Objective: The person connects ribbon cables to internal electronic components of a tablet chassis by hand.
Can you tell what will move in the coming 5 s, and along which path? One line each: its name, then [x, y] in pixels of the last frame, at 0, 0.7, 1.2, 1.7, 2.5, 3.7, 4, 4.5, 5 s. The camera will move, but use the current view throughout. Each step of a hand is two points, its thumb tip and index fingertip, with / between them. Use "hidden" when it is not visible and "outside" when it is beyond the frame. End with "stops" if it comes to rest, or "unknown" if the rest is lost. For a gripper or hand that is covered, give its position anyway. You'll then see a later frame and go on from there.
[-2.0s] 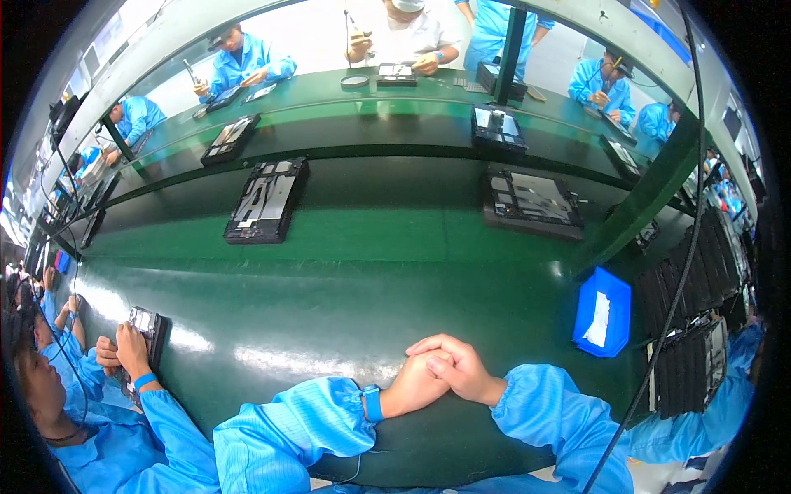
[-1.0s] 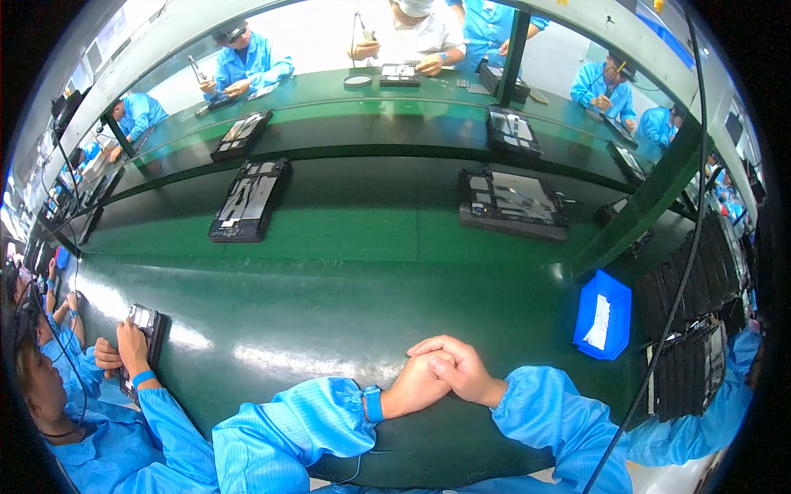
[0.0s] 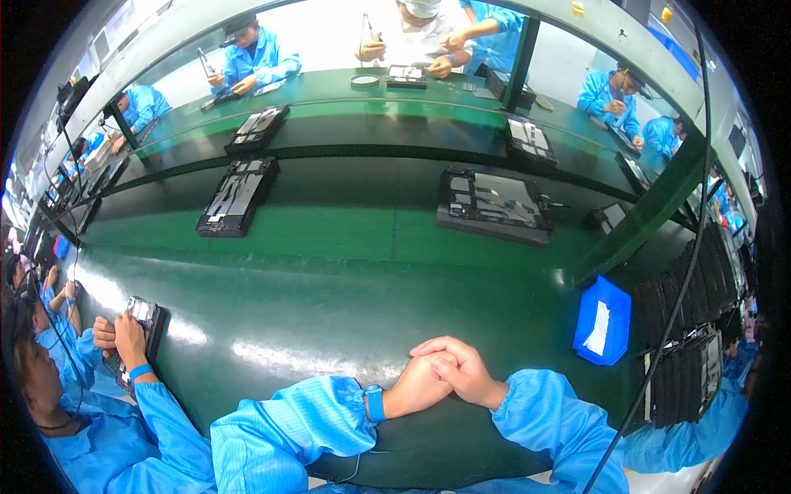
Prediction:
black tablet chassis with silver panel: [493, 205] [493, 205] [493, 205] [493, 205] [435, 198] [455, 252] [446, 336] [438, 356] [437, 353]
left hand: [454, 373]/[457, 375] [454, 373]/[458, 374] [454, 372]/[458, 373] [455, 374]/[458, 375] [479, 374]/[453, 378] [448, 347]/[389, 281] [431, 408]/[394, 348] [408, 426]/[385, 371] [426, 371]/[425, 357]

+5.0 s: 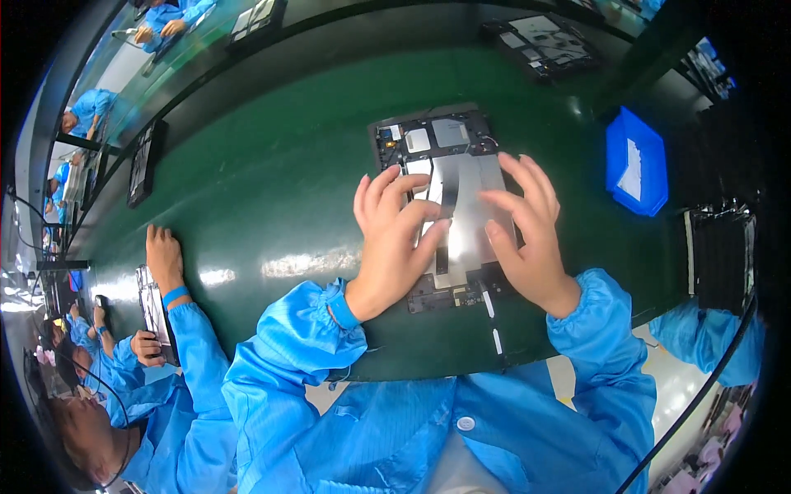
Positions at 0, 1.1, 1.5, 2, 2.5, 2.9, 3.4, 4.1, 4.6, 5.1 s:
narrow black ribbon cable: [493, 324] [493, 324] [493, 324] [493, 324] [498, 334] [495, 285] [492, 320] [474, 211] stops
left hand: [442, 231]/[437, 214] [448, 223]/[441, 217] [444, 226]/[440, 218] [428, 208]/[422, 170] [459, 273]/[479, 262] [480, 291]/[493, 277] [466, 295]/[491, 290] [469, 225]/[464, 223] [470, 225]/[464, 222] [469, 228]/[458, 225]
right hand: [494, 224]/[487, 196] [662, 166]/[666, 164] [480, 308]/[459, 278] [503, 267]/[475, 255] [506, 305]/[479, 300] [484, 272]/[476, 262] [487, 273]/[484, 268] [626, 180]/[630, 163] [492, 286]/[488, 274] [489, 282]/[488, 271]

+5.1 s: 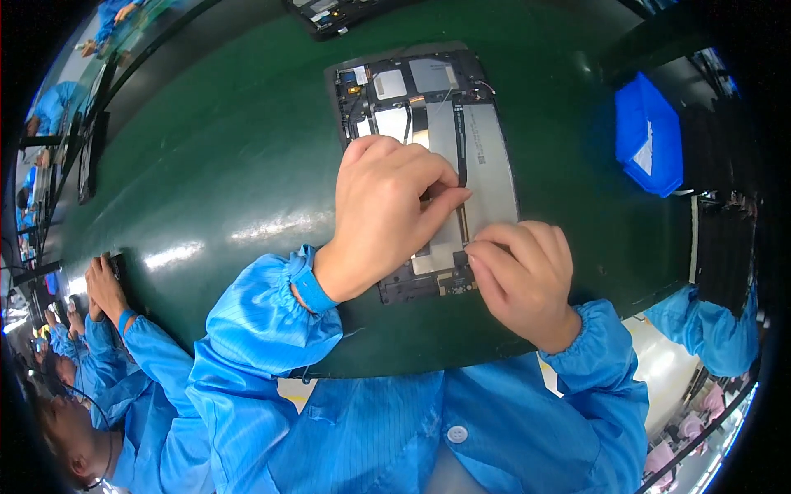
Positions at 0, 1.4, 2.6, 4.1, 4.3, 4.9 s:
black tablet chassis with silver panel: [426, 175] [426, 175] outside outside stops
black tablet chassis with silver panel: [346, 10] [346, 10] [346, 10] [464, 114] [469, 182] [452, 208]
wide black and gold ribbon cable: [420, 130] [420, 130] [420, 130] [420, 130] [420, 130] [465, 287]
narrow black ribbon cable: [462, 179] [437, 168] outside stops
left hand: [456, 194]/[442, 189] [453, 197]/[439, 192] [423, 154]/[386, 104] [462, 234]/[382, 138] [457, 296]/[408, 219] [436, 264]/[447, 256]
right hand: [481, 261]/[480, 249] [480, 275]/[476, 252] outside [525, 106]/[516, 78] [526, 192]/[534, 142] [495, 249]/[489, 231]

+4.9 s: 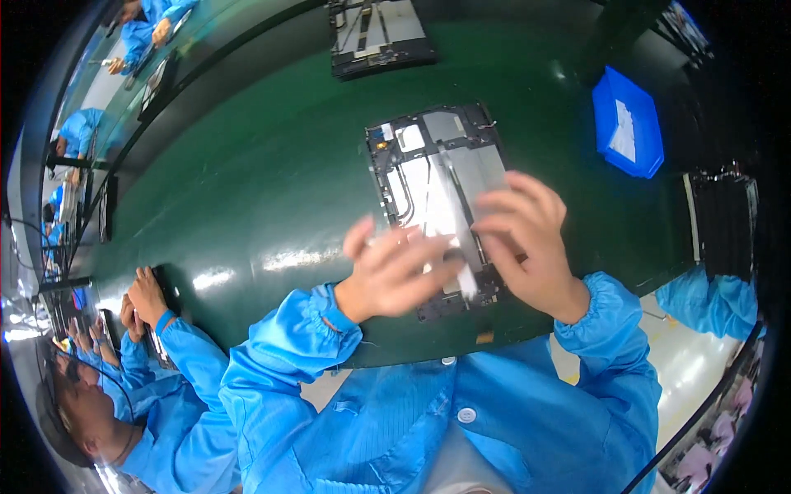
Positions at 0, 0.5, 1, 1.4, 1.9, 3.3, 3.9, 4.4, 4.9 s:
wide black and gold ribbon cable: [465, 274] [457, 331] [451, 220] [454, 214] [442, 222] [443, 166] stops
narrow black ribbon cable: [462, 200] [462, 200] [462, 200] [462, 200] [454, 205] [495, 300] [471, 213] stops
left hand: [441, 258]/[448, 250] [430, 306]/[447, 307] [448, 222]/[442, 217] [447, 223]/[439, 208] [427, 209]/[422, 173] [468, 269]/[481, 265] [472, 214]/[464, 211] stops
right hand: [491, 243]/[483, 227] [486, 209]/[489, 202] [617, 138]/[620, 124] [485, 310]/[459, 280] [475, 233]/[473, 208] [592, 146]/[593, 144] [510, 282]/[504, 269] [501, 285]/[496, 272] [503, 286]/[501, 272]

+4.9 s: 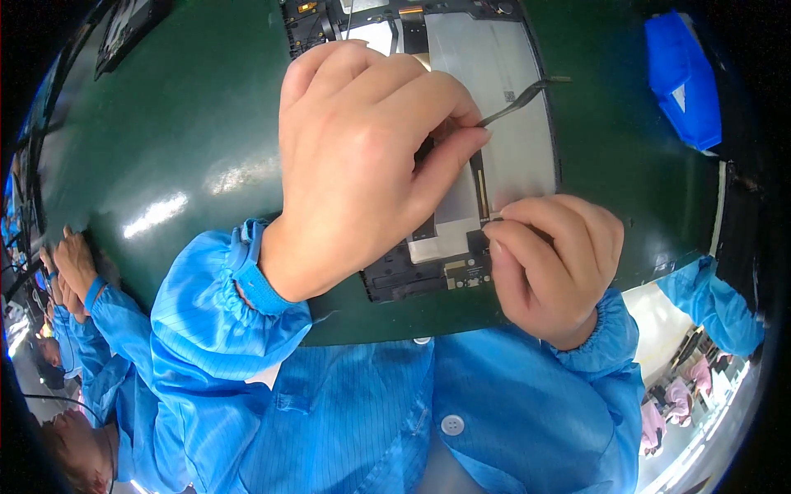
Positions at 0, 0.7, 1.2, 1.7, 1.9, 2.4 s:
black tablet chassis with silver panel: [430, 130] [430, 130] [430, 130] [430, 130] [431, 112] [433, 87]
narrow black ribbon cable: [480, 128] [482, 124] [485, 126] [477, 118] [463, 77] [463, 77]
left hand: [466, 135]/[442, 124] [466, 130]/[444, 118] [466, 130]/[450, 116] [464, 136]/[459, 115] [445, 127]/[432, 46] [387, 135]/[320, 59]
right hand: [499, 242]/[501, 224] [498, 242]/[502, 222] [498, 244]/[502, 230] [480, 271]/[486, 211] [496, 213]/[505, 131] [534, 132]/[540, 58]

